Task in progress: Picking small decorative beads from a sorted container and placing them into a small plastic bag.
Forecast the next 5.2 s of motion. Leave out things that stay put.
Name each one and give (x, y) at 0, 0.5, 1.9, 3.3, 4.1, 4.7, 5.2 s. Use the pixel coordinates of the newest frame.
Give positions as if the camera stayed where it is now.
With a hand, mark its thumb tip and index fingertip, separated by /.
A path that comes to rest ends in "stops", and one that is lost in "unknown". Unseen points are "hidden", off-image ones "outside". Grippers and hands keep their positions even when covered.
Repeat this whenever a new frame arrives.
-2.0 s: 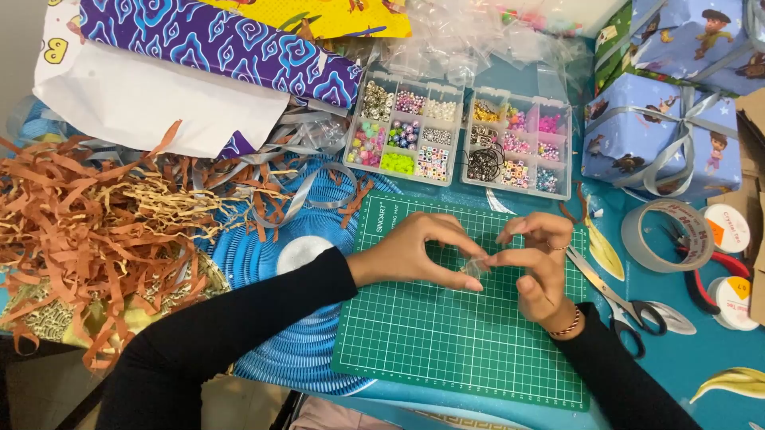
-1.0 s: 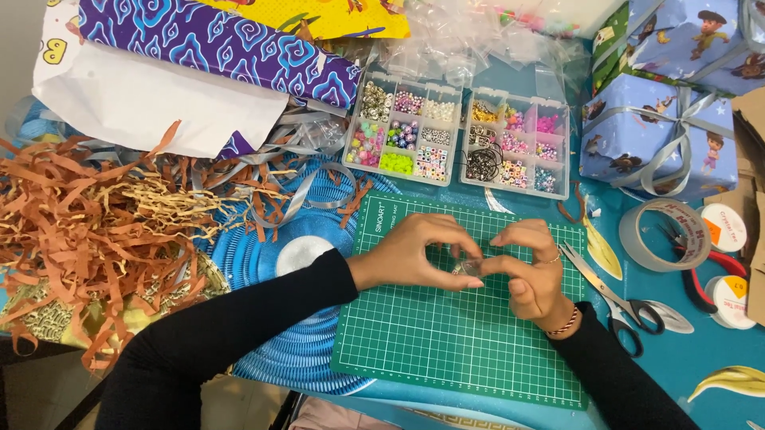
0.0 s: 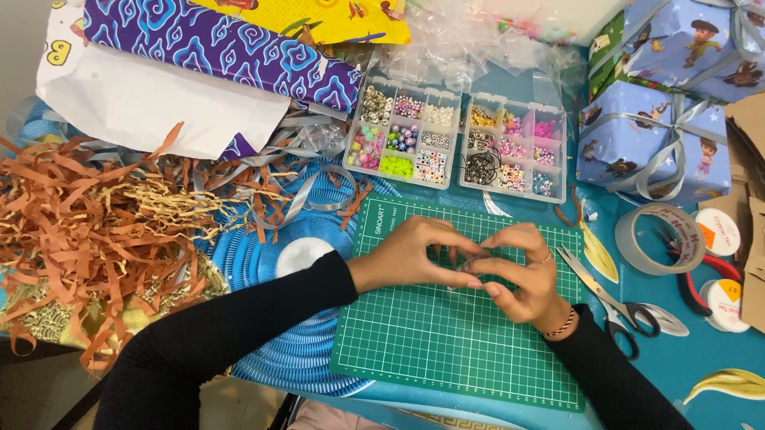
small clear zip bag with beads: (471, 265) (473, 268) (474, 249) (474, 239) (473, 236) (459, 251) (464, 241)
left hand: (474, 287)/(479, 256) (473, 291)/(480, 255) (475, 269)/(486, 225) (474, 257)/(479, 223) (474, 255)/(478, 216) (465, 233)/(482, 229) (474, 263)/(467, 255)
right hand: (486, 289)/(470, 271) (501, 272)/(480, 270) (518, 182)/(512, 177) (523, 183)/(516, 176) (500, 228)/(485, 229) (487, 248)/(482, 250) (487, 247)/(483, 224)

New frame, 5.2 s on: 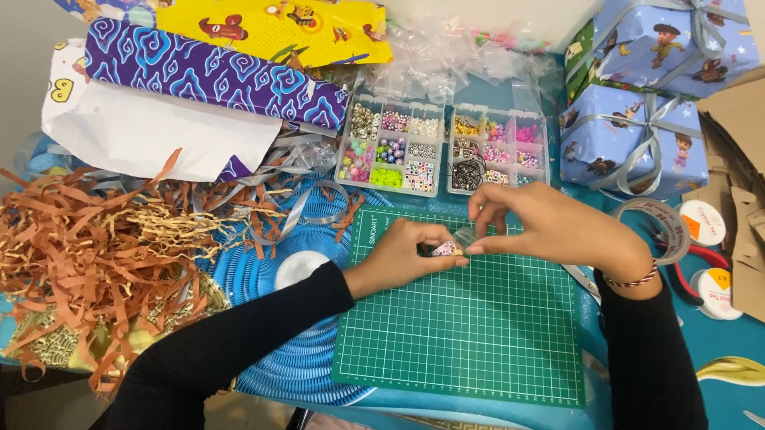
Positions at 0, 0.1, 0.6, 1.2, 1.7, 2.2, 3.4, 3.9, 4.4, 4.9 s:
small clear zip bag with beads: (454, 245) (455, 246) (454, 241) (457, 242) (457, 247) (463, 229) (461, 237) stops
left hand: (466, 265)/(459, 258) (467, 267)/(456, 263) (463, 266)/(445, 253) (468, 264)/(458, 256) (456, 253)/(459, 256) (467, 251)/(458, 257) (461, 256)/(458, 249) (461, 257)/(456, 253) (462, 240)/(458, 235) (457, 236)/(456, 235)
right hand: (476, 248)/(471, 227) (479, 250)/(473, 243) (478, 241)/(475, 243) (465, 234)/(459, 230) (466, 234)/(462, 235) (470, 228)/(466, 227) (458, 241)/(468, 238) (463, 240)/(468, 233) (475, 224)/(466, 232) (466, 230)/(466, 231)

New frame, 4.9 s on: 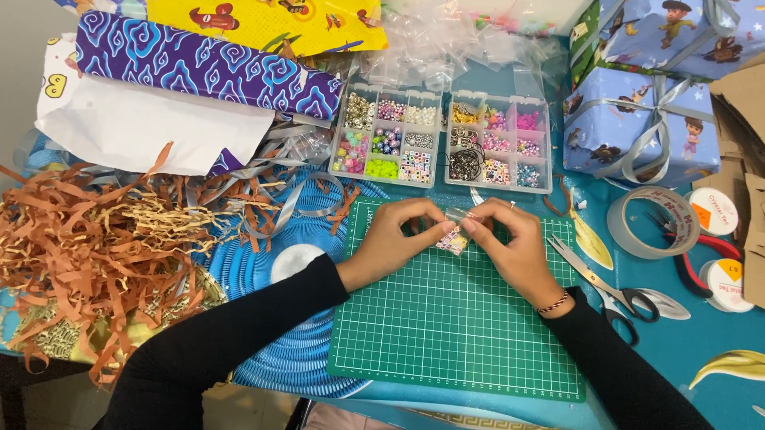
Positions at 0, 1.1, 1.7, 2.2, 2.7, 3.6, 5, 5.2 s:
small clear zip bag with beads: (454, 234) (455, 215) (458, 222) (460, 221) (451, 225) (457, 232) stops
right hand: (462, 221)/(462, 223) (464, 218)/(456, 219) (468, 217)/(463, 219) (473, 213)/(469, 218) (452, 233)/(455, 226) (474, 224)/(460, 229) (469, 218)/(465, 214) (466, 222)/(459, 214)

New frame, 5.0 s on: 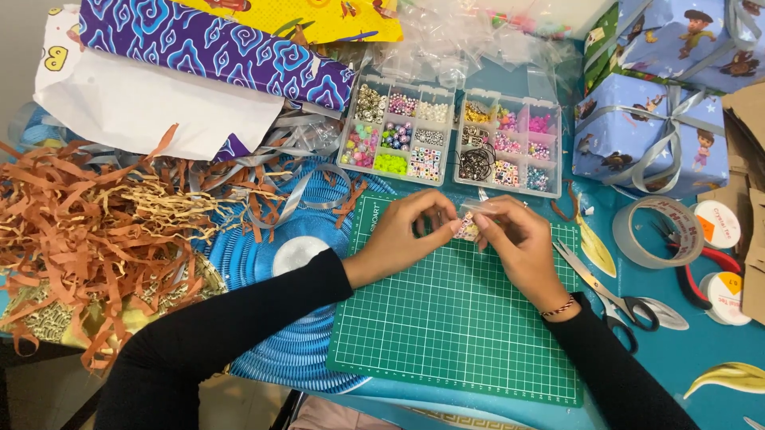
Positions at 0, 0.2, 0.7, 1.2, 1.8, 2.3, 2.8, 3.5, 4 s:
small clear zip bag with beads: (470, 223) (467, 227) (464, 229) (464, 234) (465, 236) (464, 235) (465, 240) (465, 228) (464, 225)
left hand: (456, 227)/(455, 221) (459, 236)/(458, 228) (457, 237)/(460, 227) (454, 230)/(458, 226) (456, 234)/(457, 228) (456, 234)/(452, 229) (459, 243)/(460, 235) (461, 228)/(461, 220) (460, 223)/(457, 214)
right hand: (478, 218)/(475, 214) (475, 222)/(468, 214) (471, 223)/(464, 216) (466, 226)/(465, 217) (465, 226)/(475, 209) (460, 237)/(469, 208) (471, 239)/(468, 213) (473, 221)/(474, 220) (475, 219)/(471, 222)

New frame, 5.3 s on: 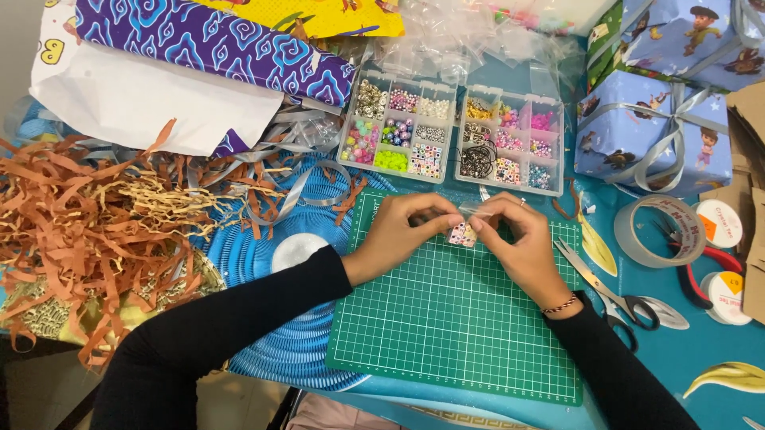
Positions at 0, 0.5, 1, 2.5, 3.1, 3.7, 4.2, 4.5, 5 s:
small clear zip bag with beads: (464, 228) (459, 221) (456, 222) (461, 221) (454, 238) (452, 242) (450, 251) (457, 263) (454, 260)
left hand: (460, 221)/(461, 217) (452, 217)/(455, 207) (453, 216)/(453, 211) (462, 222)/(460, 218) (459, 222)/(463, 222) (456, 225)/(459, 231) (456, 233)/(450, 242) (450, 181)/(434, 187) (302, 135)/(288, 126)
right hand: (469, 221)/(470, 221) (475, 214)/(474, 206) (468, 215)/(474, 200) (469, 219)/(484, 202) (464, 222)/(466, 219) (464, 226)/(465, 231) (460, 232)/(459, 240) (455, 242)/(464, 246) (452, 236)/(446, 218)

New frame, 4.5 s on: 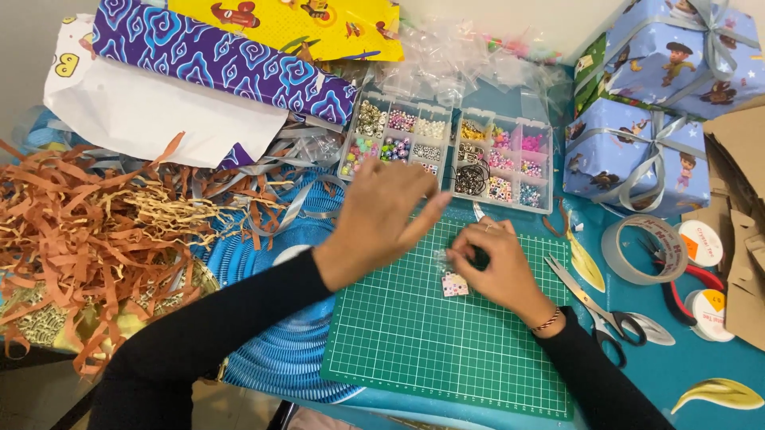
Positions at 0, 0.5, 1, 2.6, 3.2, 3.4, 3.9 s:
small empty clear zip bag: hidden hidden (430, 206) (467, 214) (467, 206) (468, 210) (464, 227)
long silver-grey ribbon: hidden hidden (308, 191) hidden (153, 92) stops
left hand: (446, 197)/(430, 202) (304, 150)/(291, 142) (424, 197)/(418, 190) unknown
right hand: (450, 256)/(458, 260) (447, 250)/(442, 232) (490, 234)/(464, 219) (488, 219)/(476, 221) (491, 213)/(479, 222) (495, 212)/(481, 226) (497, 221)/(481, 203)

